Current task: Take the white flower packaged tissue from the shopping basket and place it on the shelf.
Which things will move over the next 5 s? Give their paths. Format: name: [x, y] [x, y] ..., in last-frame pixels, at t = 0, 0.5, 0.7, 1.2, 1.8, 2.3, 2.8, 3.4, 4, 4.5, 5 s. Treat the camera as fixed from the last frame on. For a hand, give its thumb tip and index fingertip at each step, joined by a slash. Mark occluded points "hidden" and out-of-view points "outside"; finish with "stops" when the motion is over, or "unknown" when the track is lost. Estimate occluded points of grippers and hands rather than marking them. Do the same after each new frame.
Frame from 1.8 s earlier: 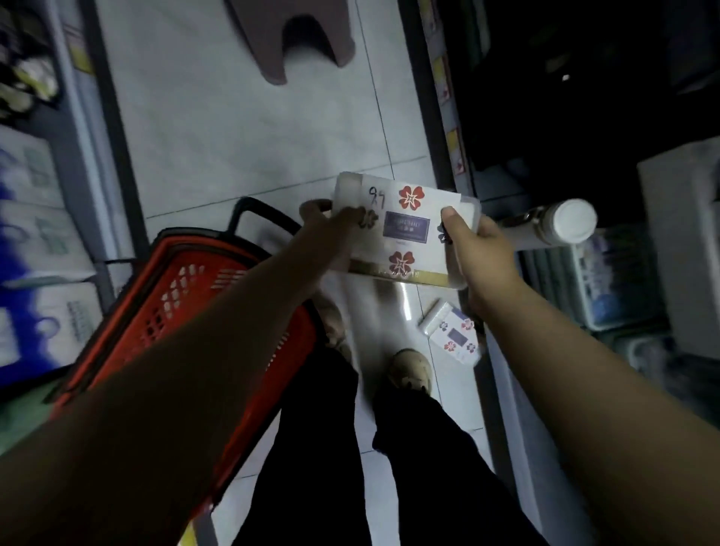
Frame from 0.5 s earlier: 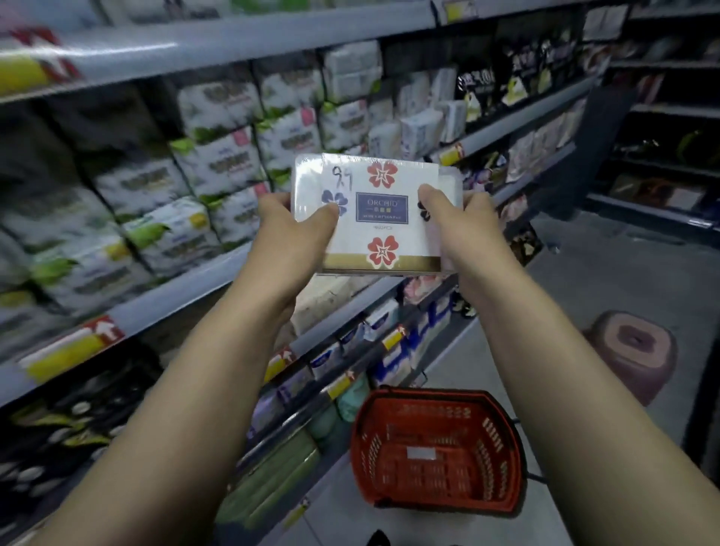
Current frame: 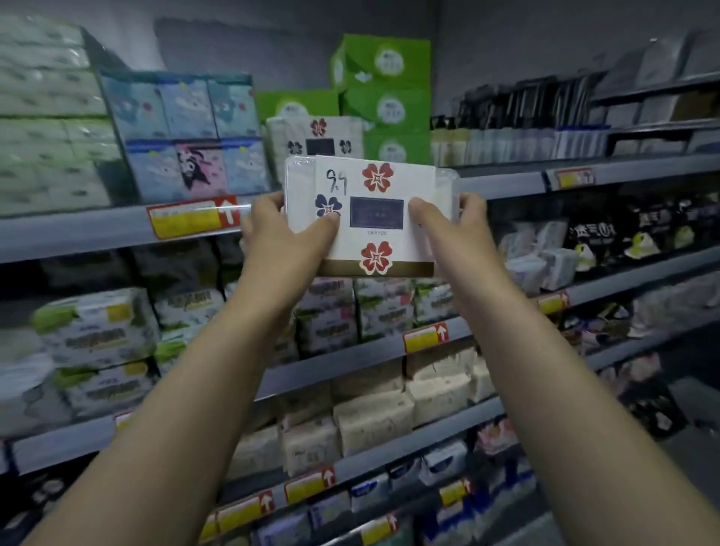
white flower tissue box with gold stripe and bold 9.9 mark: [375, 217] [359, 122] [348, 138] [330, 145] stops
left hand: [342, 210]/[298, 193] [324, 134]/[286, 84] [311, 150]/[285, 108] [320, 173]/[285, 136] [374, 259]/[368, 214] [489, 527]/[498, 442] outside outside outside outside outside
right hand: [419, 198]/[441, 196] [388, 102]/[414, 94] [368, 132]/[389, 121] [354, 161]/[377, 142] [396, 248]/[416, 209] outside/[608, 518] outside outside outside outside outside

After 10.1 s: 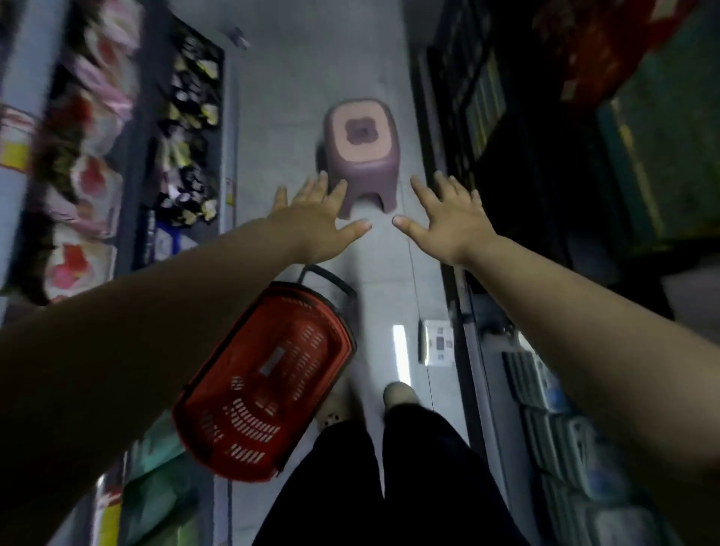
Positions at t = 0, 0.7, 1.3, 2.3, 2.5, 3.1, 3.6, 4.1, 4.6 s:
white flower tissue box with gold stripe and faint mark: [438, 342] [438, 342] [438, 347] [393, 313] [345, 294] outside hidden hidden hidden
left hand: [366, 219]/[341, 175] [430, 331]/[422, 308] [432, 335]/[426, 321] [364, 300]/[357, 296] [317, 283]/[313, 277] outside unknown
right hand: [395, 216]/[415, 174] [437, 341]/[452, 331] [440, 355]/[439, 364] [417, 298]/[431, 308] [385, 268]/[402, 275] [63, 39]/[139, 61] unknown

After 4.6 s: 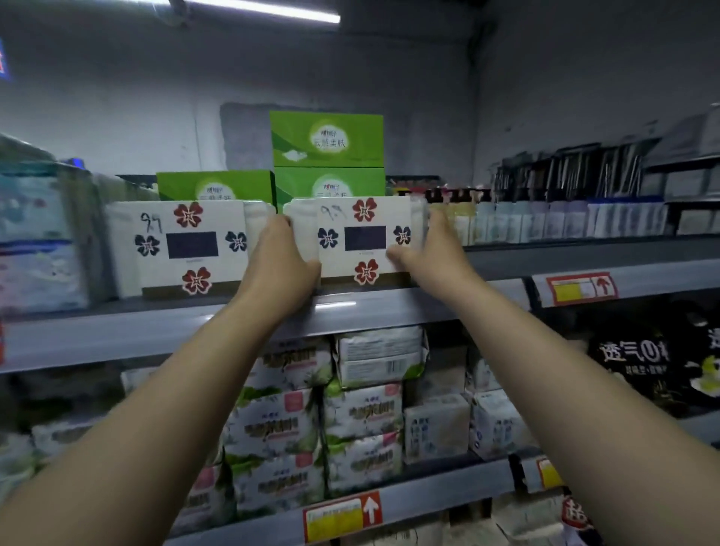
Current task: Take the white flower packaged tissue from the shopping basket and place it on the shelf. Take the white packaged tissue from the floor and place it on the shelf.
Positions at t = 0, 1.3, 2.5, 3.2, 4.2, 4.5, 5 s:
white flower tissue box with gold stripe and faint mark: [362, 241] [309, 306] hidden hidden hidden hidden hidden
left hand: [319, 256]/[306, 244] outside unknown
right hand: [383, 245]/[416, 214] outside unknown

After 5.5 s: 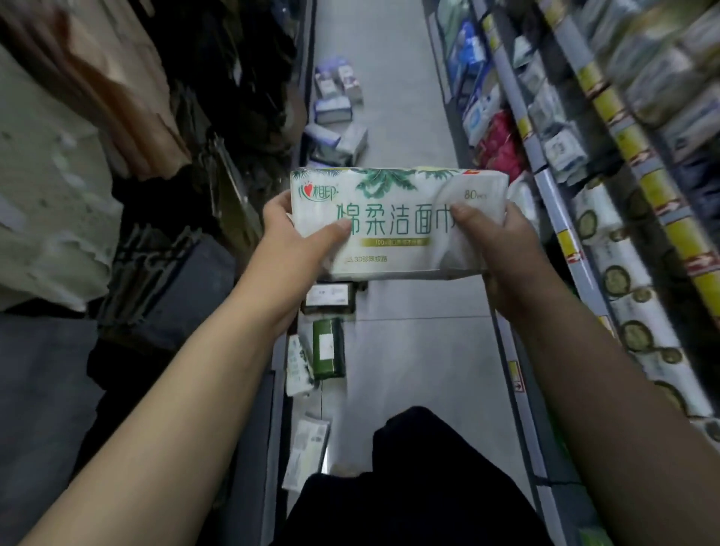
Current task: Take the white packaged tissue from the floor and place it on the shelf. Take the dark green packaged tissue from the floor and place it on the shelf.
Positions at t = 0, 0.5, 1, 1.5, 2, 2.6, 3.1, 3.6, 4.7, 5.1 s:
white soft tissue pack with green leaf print: [398, 223] outside outside hidden hidden hidden hidden hidden hidden hidden
left hand: [346, 218]/[302, 193] outside outside unknown
right hand: [450, 203]/[456, 199] outside outside unknown

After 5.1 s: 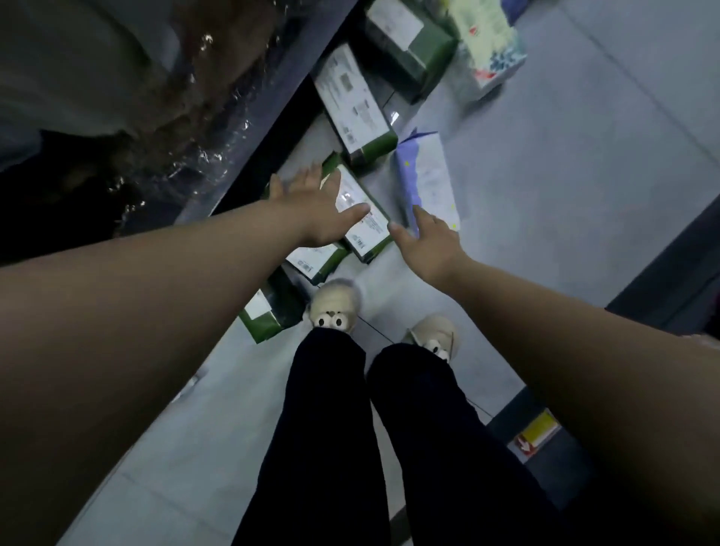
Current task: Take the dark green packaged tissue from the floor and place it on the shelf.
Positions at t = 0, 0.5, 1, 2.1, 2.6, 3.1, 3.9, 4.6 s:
dark green tissue pack with white label: [358, 214] [355, 212] [387, 203] hidden hidden hidden hidden hidden
left hand: [365, 203]/[334, 163] [336, 158]/[314, 167] [338, 159]/[313, 170] unknown
right hand: [384, 219]/[415, 208] [386, 191]/[393, 215] [445, 209]/[436, 209] unknown

